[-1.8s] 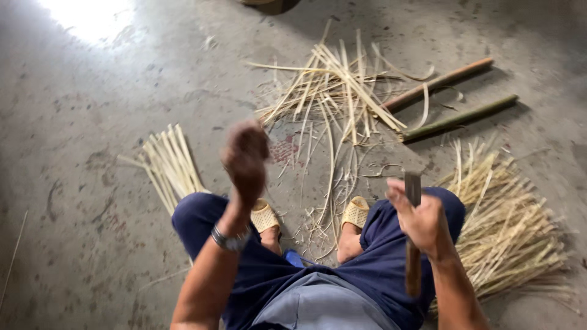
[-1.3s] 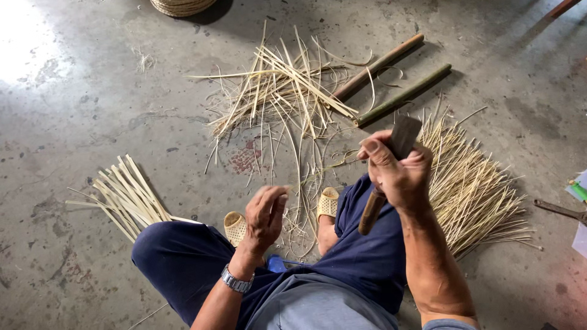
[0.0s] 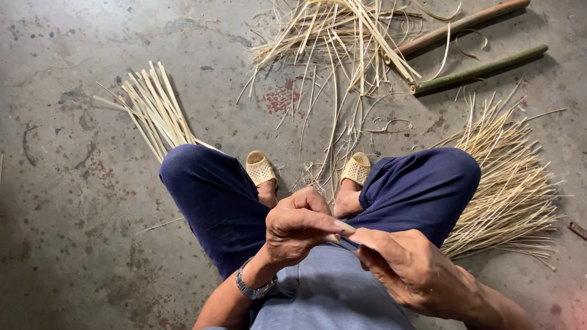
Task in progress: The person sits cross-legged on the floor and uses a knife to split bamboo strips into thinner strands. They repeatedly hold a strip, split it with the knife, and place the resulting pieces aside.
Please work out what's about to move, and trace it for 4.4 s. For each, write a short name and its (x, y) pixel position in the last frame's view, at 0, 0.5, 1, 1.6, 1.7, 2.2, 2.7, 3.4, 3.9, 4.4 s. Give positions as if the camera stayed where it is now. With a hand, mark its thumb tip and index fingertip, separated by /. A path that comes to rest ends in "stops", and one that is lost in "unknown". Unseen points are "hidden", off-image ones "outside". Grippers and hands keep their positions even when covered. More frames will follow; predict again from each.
knife with wooden handle: (353, 244) (350, 244) (348, 243) (349, 241) (349, 242) (351, 247) (346, 247) (346, 245) (346, 249) (350, 258)
thin pale bamboo strip: (338, 229) (336, 232) (335, 231) (334, 233) (334, 236) (334, 234) (334, 233) (334, 234) (332, 239) (331, 246)
left hand: (337, 245)/(337, 228) (338, 251)/(339, 228) (338, 245)/(338, 227) (340, 248)/(343, 230) (340, 250)/(341, 231) (338, 250)/(335, 230) (337, 249)/(335, 226) (337, 253)/(337, 231) (339, 253)/(334, 236) (336, 257)/(329, 242)
right hand: (360, 261)/(353, 235) (356, 258)/(349, 233) (357, 261)/(347, 234) (361, 263)/(354, 247) (364, 267)/(356, 247) (360, 264)/(356, 245) (352, 260)/(347, 239) (356, 262)/(347, 244) (358, 265)/(351, 252) (357, 268)/(348, 254)

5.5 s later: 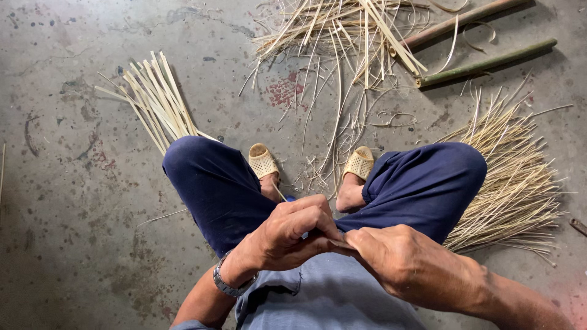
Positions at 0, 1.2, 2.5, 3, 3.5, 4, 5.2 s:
knife with wooden handle: (349, 246) (395, 239) (393, 196) (389, 186) (382, 160) (390, 169) (396, 170)
thin pale bamboo strip: (325, 237) (346, 206) (284, 163) (237, 212) (326, 175) (348, 147) (348, 155)
left hand: (337, 248)/(333, 236) (361, 232)/(361, 156) (375, 114)/(366, 92) (294, 93)/(281, 77) (276, 89)/(263, 72) (338, 141)/(344, 139) (335, 153)/(344, 155)
right hand: (362, 259)/(359, 251) (366, 229)/(362, 201) (386, 139)/(383, 129) (391, 129)/(377, 124) (380, 110)/(373, 119) (391, 127)/(382, 129) (390, 132)/(385, 132)

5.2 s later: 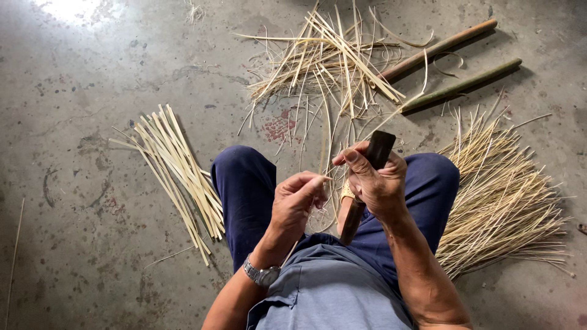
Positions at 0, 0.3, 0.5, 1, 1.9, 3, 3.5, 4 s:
knife with wooden handle: (365, 187) (387, 187) (353, 206) (353, 178) (346, 194) (330, 193) (322, 184) (326, 190)
thin pale bamboo strip: (325, 179) (293, 189) (283, 174) (312, 180) (278, 204) (292, 189) (273, 177) (243, 199)
left hand: (316, 179)/(324, 180) (273, 169)/(282, 170) (276, 170)/(283, 169) (308, 182)/(319, 182) (255, 180)/(265, 178) (286, 197)/(289, 189) (256, 178)/(251, 175) (214, 196)/(216, 192)
right hand: (354, 154)/(350, 154) (386, 156)/(373, 157) (325, 187)/(319, 170) (323, 163)/(324, 159) (320, 182)/(313, 181) (299, 193)/(295, 187) (294, 174)/(288, 172) (300, 172)/(291, 159)

